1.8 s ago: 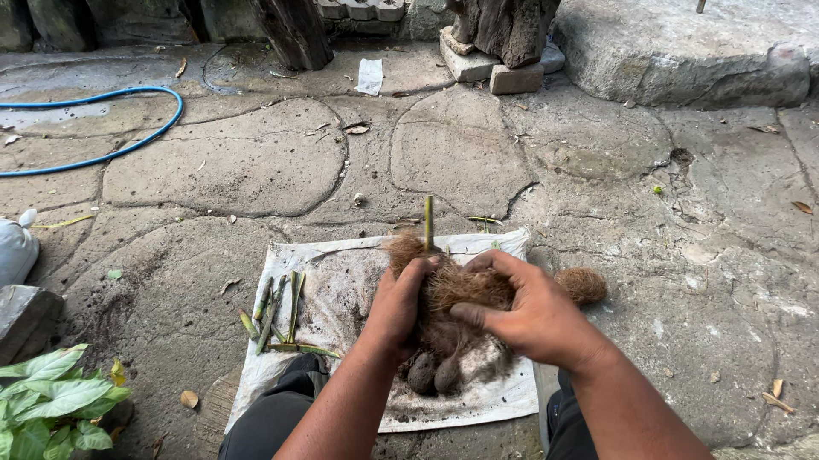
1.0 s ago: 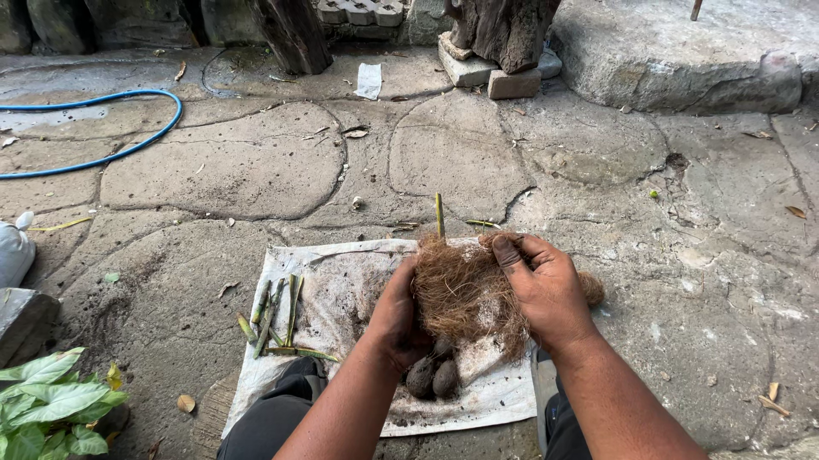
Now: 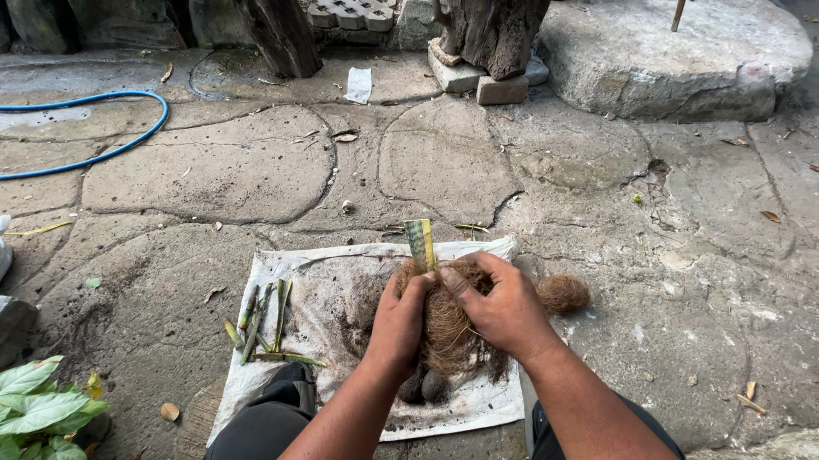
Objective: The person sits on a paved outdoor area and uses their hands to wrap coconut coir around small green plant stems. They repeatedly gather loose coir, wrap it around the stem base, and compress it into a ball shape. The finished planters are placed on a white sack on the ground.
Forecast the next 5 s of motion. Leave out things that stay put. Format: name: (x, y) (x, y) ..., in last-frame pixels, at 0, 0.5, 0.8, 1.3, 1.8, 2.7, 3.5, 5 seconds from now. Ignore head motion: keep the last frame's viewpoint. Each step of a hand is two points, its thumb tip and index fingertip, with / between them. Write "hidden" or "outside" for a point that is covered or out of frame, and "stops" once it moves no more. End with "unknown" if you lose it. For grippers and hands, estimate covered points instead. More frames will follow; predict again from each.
snake plant cutting wrapped in coconut coir: (444, 310) (448, 320) (448, 314) (440, 313) (433, 300) (423, 293) (424, 301) (420, 293)
left hand: (424, 276)/(429, 273) (429, 271)/(444, 275) (419, 274)/(438, 279) (415, 274)/(443, 280) (391, 265)/(414, 270) (399, 265)/(417, 263) (385, 259)/(392, 255) (431, 294)/(411, 270)
right hand: (444, 277)/(466, 262) (438, 304)/(444, 284) (454, 271)/(452, 273) (445, 269)/(451, 264) (512, 246)/(512, 248) (421, 302)/(431, 250) (401, 322)/(421, 263) (447, 332)/(442, 264)

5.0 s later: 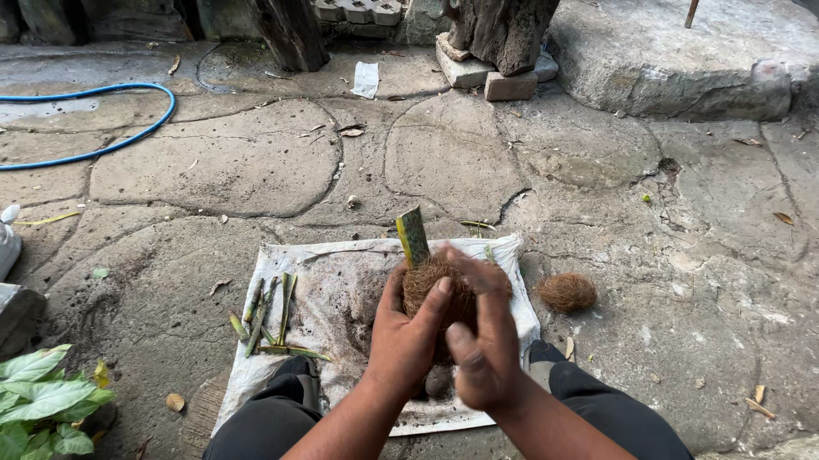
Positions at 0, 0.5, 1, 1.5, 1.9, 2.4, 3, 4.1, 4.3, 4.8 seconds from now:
snake plant cutting wrapped in coconut coir: (431, 287) (426, 286) (420, 287) (430, 283) (416, 287) (438, 295) (438, 291) (431, 288) (435, 290) (447, 299)
left hand: (442, 289)/(421, 265) (419, 266)/(406, 249) (409, 257)/(406, 249) (445, 289)/(430, 260) (423, 276)/(409, 252) (466, 339)/(435, 269) (450, 286)/(437, 270) (451, 287)/(436, 263) (446, 292)/(418, 258) (368, 269)/(414, 270)
right hand: (459, 328)/(455, 259) (460, 271)/(459, 282) (453, 311)/(457, 297) (466, 286)/(464, 277) (500, 317)/(481, 275) (515, 304)/(498, 250) (489, 263)/(488, 249) (427, 322)/(450, 250) (427, 327)/(439, 262) (421, 313)/(440, 277)

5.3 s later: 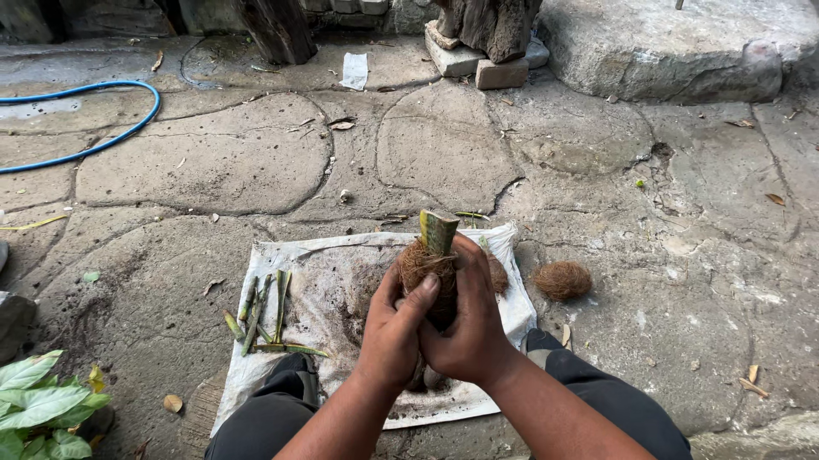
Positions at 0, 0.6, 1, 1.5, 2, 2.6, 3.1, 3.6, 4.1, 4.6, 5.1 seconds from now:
snake plant cutting wrapped in coconut coir: (430, 273) (450, 282) (451, 279) (457, 299) (455, 292) (436, 304) (434, 310) (434, 312) (436, 315) (443, 304) (454, 292)
left hand: (428, 282)/(432, 252) (432, 289)/(450, 265) (409, 296)/(426, 272) (418, 277)/(449, 272) (408, 282)/(444, 271) (408, 277)/(440, 276) (404, 281)/(437, 281) (407, 280)/(441, 290) (408, 284)/(439, 285) (416, 282)/(447, 285) (412, 291)/(441, 283)
right hand: (410, 300)/(432, 245) (428, 312)/(434, 242) (421, 278)/(436, 263) (426, 334)/(430, 285) (416, 316)/(424, 282) (409, 328)/(412, 294) (411, 335)/(415, 302) (414, 346)/(412, 308) (413, 342)/(417, 315) (409, 327)/(410, 295) (412, 312)/(417, 293)

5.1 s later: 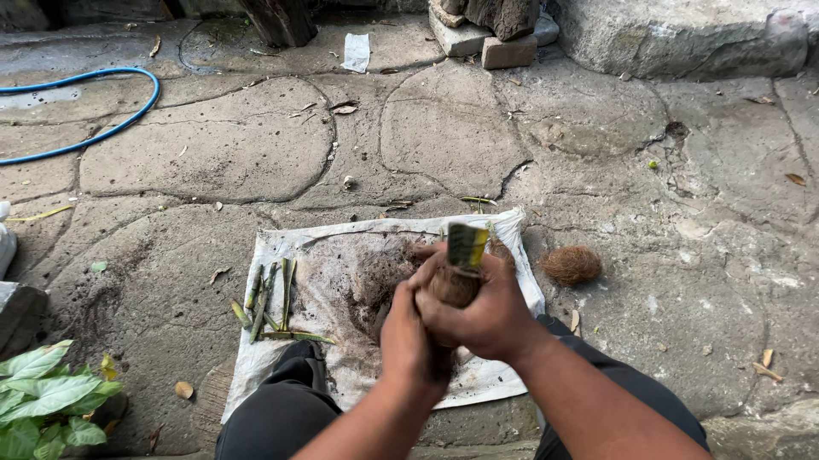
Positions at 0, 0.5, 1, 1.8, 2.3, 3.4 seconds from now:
left hand: (413, 278)/(443, 270) (405, 270)/(443, 261) (408, 270)/(443, 267) (418, 279)/(447, 271) (414, 275)/(445, 266) (422, 261)/(461, 268)
right hand: (413, 297)/(418, 279) (416, 280)/(425, 263) (414, 289)/(427, 270) (415, 300)/(429, 275) (419, 285)/(430, 267) (417, 318)/(418, 278)

